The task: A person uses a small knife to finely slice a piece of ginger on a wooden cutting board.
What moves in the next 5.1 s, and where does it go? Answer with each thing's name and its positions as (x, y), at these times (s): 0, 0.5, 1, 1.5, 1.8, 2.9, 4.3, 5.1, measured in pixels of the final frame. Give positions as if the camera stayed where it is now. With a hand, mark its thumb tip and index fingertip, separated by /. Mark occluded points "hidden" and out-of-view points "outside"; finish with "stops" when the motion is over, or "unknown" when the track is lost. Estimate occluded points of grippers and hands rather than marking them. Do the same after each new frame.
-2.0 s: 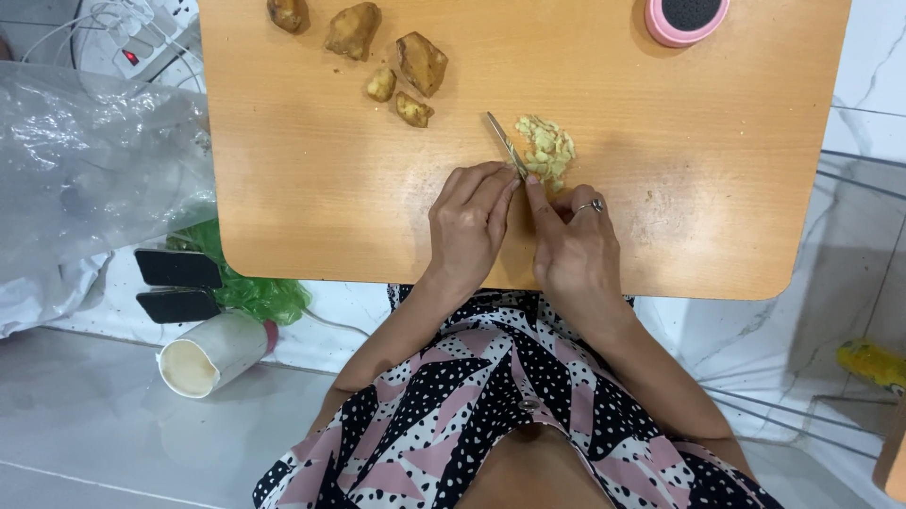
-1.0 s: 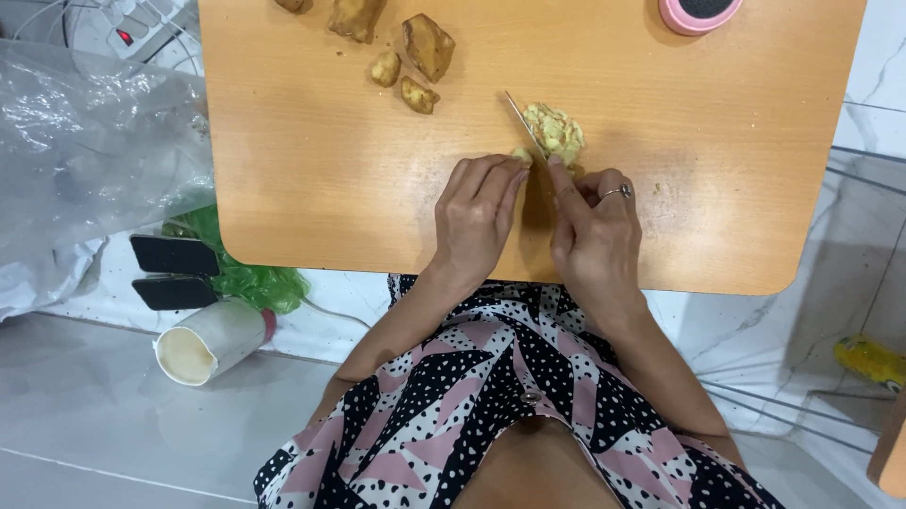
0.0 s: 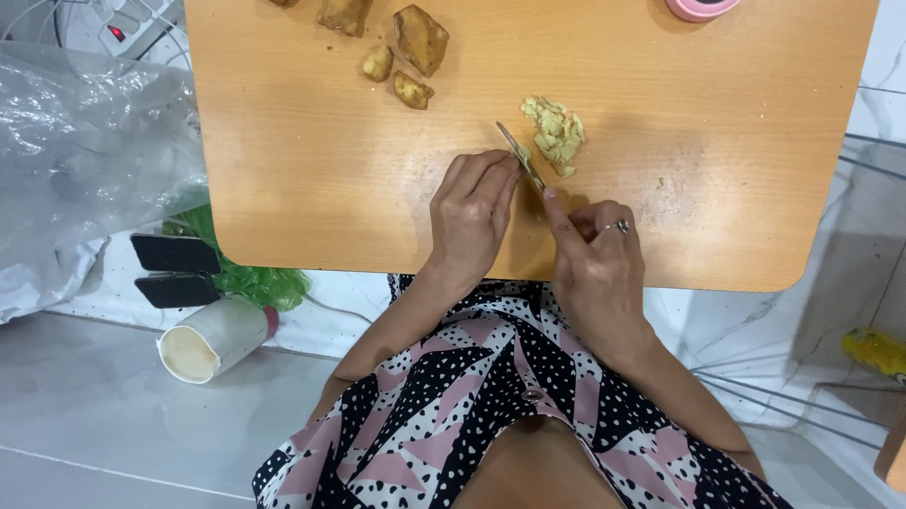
small knife with yellow handle: (531, 170) (524, 153) (527, 173) (530, 176) (522, 159) (523, 153) (529, 170) (520, 154)
right hand: (573, 226)/(541, 193) (562, 206)/(534, 173) (567, 233)/(538, 193) (572, 236)/(542, 197) (564, 220)/(533, 182) (557, 208)/(531, 174) (560, 226)/(537, 191) (553, 212)/(527, 177)

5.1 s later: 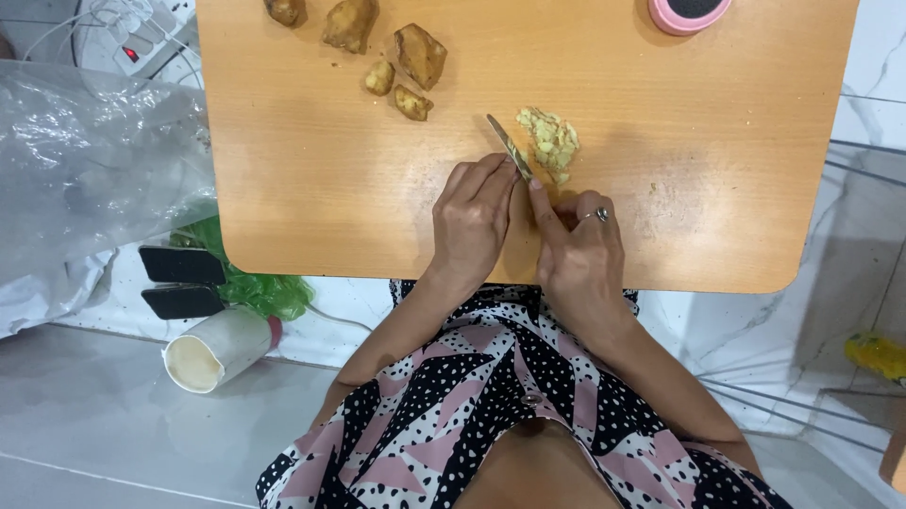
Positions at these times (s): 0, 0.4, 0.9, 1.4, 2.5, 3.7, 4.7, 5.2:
left hand: (516, 171)/(518, 164) (518, 171)/(517, 163) (515, 170)/(515, 162) (516, 171)/(515, 163) (517, 173)/(514, 167) (510, 171)/(505, 147) (503, 174)/(509, 168) (507, 172)/(511, 166)
right hand: (553, 217)/(527, 183) (556, 211)/(537, 172) (551, 222)/(529, 188) (542, 202)/(516, 166) (554, 216)/(525, 178) (550, 213)/(549, 177) (557, 223)/(530, 197) (543, 205)/(517, 175)

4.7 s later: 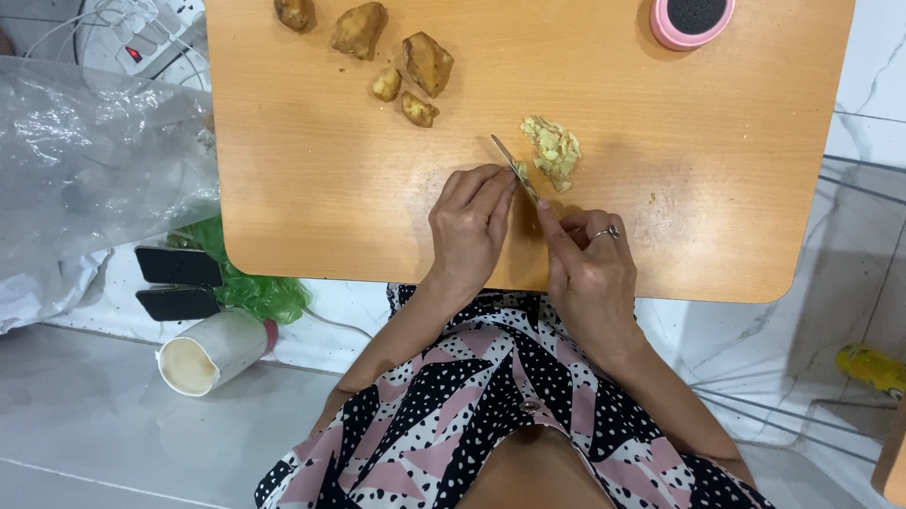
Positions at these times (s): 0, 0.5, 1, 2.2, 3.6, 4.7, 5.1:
small knife with yellow handle: (527, 182) (517, 161) (528, 168) (521, 173) (524, 185) (527, 193) (517, 171)
right hand: (561, 230)/(535, 204) (548, 212)/(523, 182) (551, 217)/(535, 190) (547, 223)/(524, 190) (547, 235)/(533, 203) (550, 245)/(533, 213) (544, 221)/(523, 192)

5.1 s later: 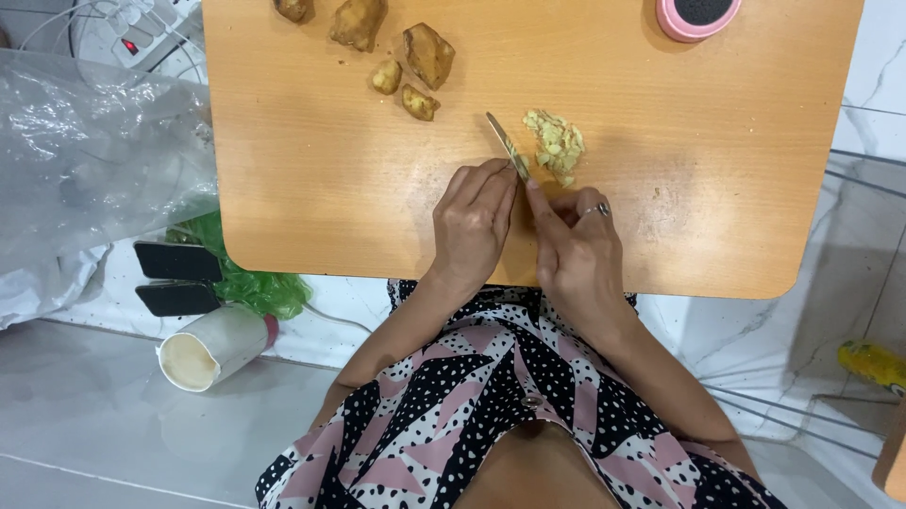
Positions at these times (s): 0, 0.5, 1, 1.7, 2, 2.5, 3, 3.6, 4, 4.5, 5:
small knife with yellow handle: (518, 163) (528, 179) (531, 168) (532, 187) (533, 188) (528, 181) (517, 160) (524, 162) (521, 163) (546, 179) (525, 167)
left hand: (513, 174)/(520, 170) (513, 173)/(518, 170) (513, 175)/(519, 172) (515, 175)/(521, 172) (517, 175)/(523, 173) (516, 176)/(522, 173) (516, 175)/(523, 172) (517, 173)/(523, 170) (515, 178)/(516, 173) outside (397, 59)/(375, 37)
right hand: (545, 213)/(525, 184) (551, 229)/(533, 196) (554, 220)/(538, 190) (558, 238)/(540, 205) (559, 239)/(541, 206) (560, 236)/(535, 202) (549, 215)/(524, 176) (554, 218)/(527, 180) (551, 220)/(526, 182) (556, 228)/(548, 197) (541, 216)/(529, 186)

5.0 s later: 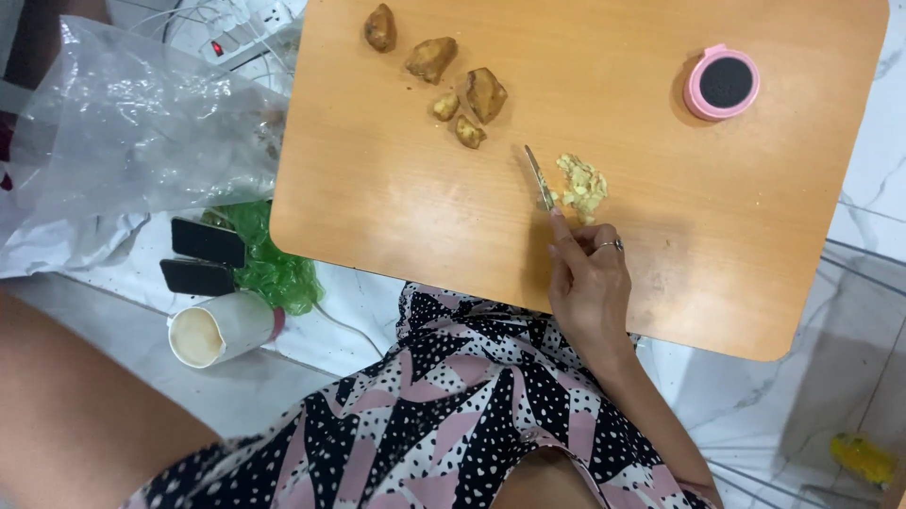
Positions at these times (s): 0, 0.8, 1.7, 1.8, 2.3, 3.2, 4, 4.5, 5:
small knife with yellow handle: (545, 195) (543, 198) (533, 187) (534, 179) (551, 187) (571, 193) stops
small peeled ginger piece: (545, 201) (544, 205) (534, 200) (534, 197) (539, 200) (545, 194) (548, 196) (549, 187) (553, 184)
left hand: (433, 90)/(414, 68) (542, 214)/(541, 204) (533, 202)/(538, 202) (533, 201)/(538, 201) (538, 203)/(537, 200) (533, 207)/(544, 199) (546, 203)/(542, 194) (545, 194)/(545, 185) (547, 194)/(551, 182)
right hand: (558, 244)/(548, 214) (558, 250)/(550, 219) (559, 241)/(537, 206) (561, 237)/(538, 200) (567, 242)/(557, 206) (581, 240)/(583, 206) stops

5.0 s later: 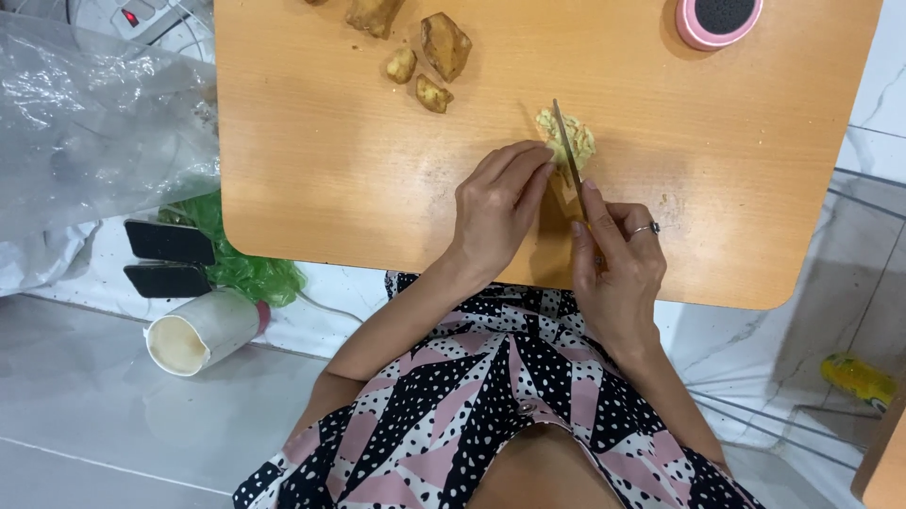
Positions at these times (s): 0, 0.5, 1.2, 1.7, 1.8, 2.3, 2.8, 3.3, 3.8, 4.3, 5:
small knife with yellow handle: (573, 170) (573, 168) (572, 173) (563, 180) (560, 180) (549, 156) (554, 158) (574, 151) (556, 181) (553, 172) (551, 159)
right hand: (584, 219)/(584, 185) (582, 218)/(580, 184) (584, 219)/(581, 184) (582, 229)/(572, 196) (582, 230)/(569, 197) (573, 216)/(555, 179) (574, 218)/(557, 179) (584, 214)/(577, 176) (574, 230)/(564, 197) (578, 227)/(557, 191) (572, 219)/(555, 177)

